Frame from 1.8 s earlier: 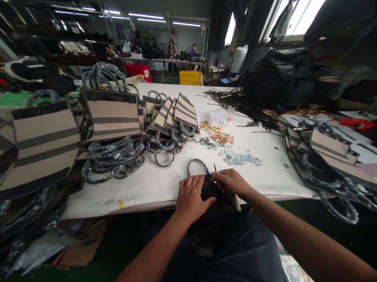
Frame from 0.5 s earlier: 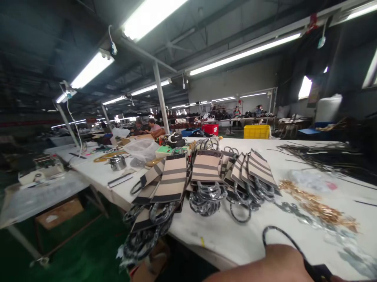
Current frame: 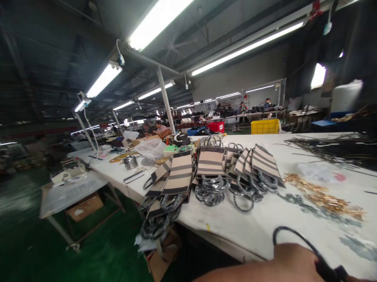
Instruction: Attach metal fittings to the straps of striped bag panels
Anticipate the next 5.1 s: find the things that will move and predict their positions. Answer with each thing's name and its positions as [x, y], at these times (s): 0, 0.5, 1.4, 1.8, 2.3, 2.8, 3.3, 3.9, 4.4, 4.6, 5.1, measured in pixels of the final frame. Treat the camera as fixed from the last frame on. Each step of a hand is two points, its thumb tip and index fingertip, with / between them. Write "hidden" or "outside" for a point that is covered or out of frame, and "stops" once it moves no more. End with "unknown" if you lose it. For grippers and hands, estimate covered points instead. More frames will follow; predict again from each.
black and beige striped bag panel with handles: [327, 273] outside outside outside outside [319, 275] [318, 274] [314, 276] [314, 270] [314, 265] [307, 262]
tape-wrapped hand tool: hidden hidden hidden hidden hidden outside outside outside outside outside [330, 269]
left hand: outside outside outside outside outside [347, 237]/[326, 246] [282, 236]/[291, 230] [278, 235]/[283, 237] [288, 246]/[295, 243] [288, 245]/[297, 243] [292, 250]/[298, 246]

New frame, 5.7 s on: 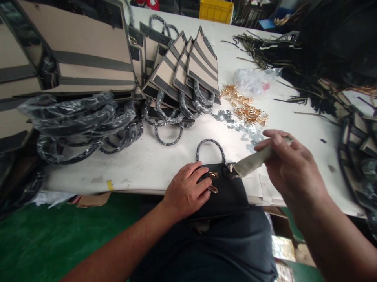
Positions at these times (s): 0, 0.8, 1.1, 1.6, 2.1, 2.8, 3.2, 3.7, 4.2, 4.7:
black and beige striped bag panel with handles: [221, 193] [219, 192] [220, 192] [222, 193] [224, 196] outside hidden outside [265, 233] [269, 235]
tape-wrapped hand tool: [257, 158] [208, 153] [207, 154] [208, 155] [259, 153] hidden hidden hidden [250, 164] [279, 181]
right hand: [273, 136]/[268, 135] [202, 121]/[208, 133] [200, 122]/[207, 134] [201, 122]/[207, 134] [275, 96]/[274, 120] outside unknown

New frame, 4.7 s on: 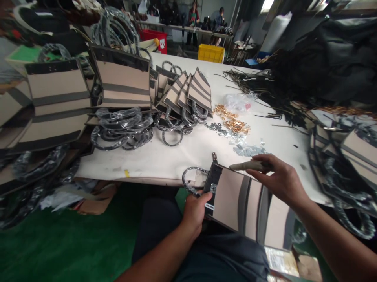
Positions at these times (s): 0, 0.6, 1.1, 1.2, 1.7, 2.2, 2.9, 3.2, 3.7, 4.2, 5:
black and beige striped bag panel with handles: [244, 205] [237, 206] [230, 207] [231, 204] [236, 207] [238, 209] [243, 208] [249, 210] [253, 202] [244, 201] [242, 207]
tape-wrapped hand tool: [249, 165] [228, 184] [220, 181] [218, 181] [221, 180] [209, 178] [221, 183] [232, 180] [240, 171] [237, 166] [221, 169]
left hand: [213, 194]/[214, 193] [214, 191]/[215, 194] [212, 191]/[215, 193] [213, 189]/[215, 192] [213, 194]/[214, 195] [212, 194]/[212, 197] [213, 193]/[213, 195] [213, 194]/[213, 197] [208, 192]/[212, 176] [215, 179]/[217, 166] [214, 178]/[216, 166]
right hand: [248, 171]/[252, 160] [242, 166]/[243, 180] [235, 170]/[235, 183] [223, 173]/[224, 185] [229, 167]/[232, 183] [197, 170]/[204, 182] [214, 175]/[219, 188] [237, 166]/[241, 179] [250, 156]/[251, 168] [253, 151]/[251, 161] [215, 170]/[219, 171]

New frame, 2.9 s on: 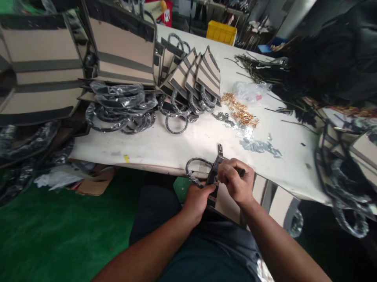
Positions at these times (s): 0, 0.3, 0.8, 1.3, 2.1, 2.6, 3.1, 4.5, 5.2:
black and beige striped bag panel with handles: [250, 200] [255, 201] [264, 196] [249, 193] [247, 198] [244, 195] [246, 193] [248, 203] [245, 203]
tape-wrapped hand tool: [233, 174] [244, 171] [252, 162] [248, 157] [227, 159] [227, 157] [266, 148] [237, 161] [230, 157]
small silver metal backing plate: hidden hidden hidden hidden hidden hidden hidden [226, 163] [218, 161]
left hand: [219, 182]/[218, 184] [218, 183]/[217, 186] [215, 181]/[222, 165] [220, 168]/[224, 156] [219, 167]/[223, 155] [217, 161]/[225, 153] [221, 161]/[223, 156] [223, 169]/[225, 162] [220, 170]/[221, 162]
right hand: [226, 165]/[229, 179] [252, 157]/[254, 171] [266, 148]/[265, 160] [269, 142]/[264, 152] [222, 160]/[225, 160] [225, 158]/[226, 159] [258, 149]/[258, 146] [231, 168]/[228, 166] [223, 160]/[221, 159]

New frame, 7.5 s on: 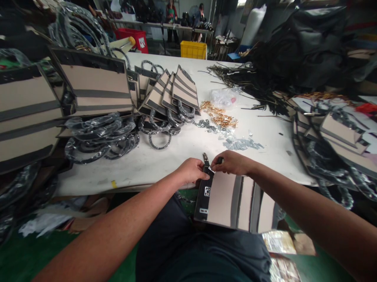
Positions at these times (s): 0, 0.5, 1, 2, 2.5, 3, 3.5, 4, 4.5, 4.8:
tape-wrapped hand tool: [219, 161] [218, 164] [218, 165] [217, 166] [218, 165] [217, 166] [217, 167] [221, 164] [238, 171] [232, 169]
left hand: [212, 180]/[207, 173] [211, 180]/[206, 173] [210, 179]/[206, 174] [206, 175]/[203, 176] [211, 175]/[203, 175] [210, 174]/[204, 176] [209, 175]/[204, 175] [210, 176]/[205, 175] [207, 176]/[205, 169] [206, 176]/[206, 173]
right hand: [213, 170]/[213, 171] [213, 172]/[211, 172] [213, 172]/[211, 173] [213, 173]/[210, 173] [214, 172]/[211, 173] [214, 172]/[212, 173] [213, 172]/[211, 173] [215, 168]/[216, 167] [250, 150]/[249, 164] [246, 148]/[245, 162]

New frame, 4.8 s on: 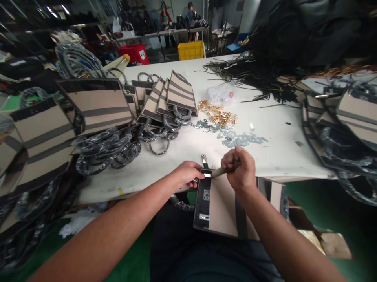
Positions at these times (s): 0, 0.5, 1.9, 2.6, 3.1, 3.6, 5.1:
tape-wrapped hand tool: [224, 170] [206, 161] [199, 165] [204, 168] [204, 171] [211, 171] [224, 169]
right hand: [236, 148]/[238, 162] [195, 148]/[204, 162] [184, 160]/[194, 170] [199, 157]/[209, 172] [200, 157]/[210, 172] [206, 155]/[215, 172] [211, 161]/[219, 176]

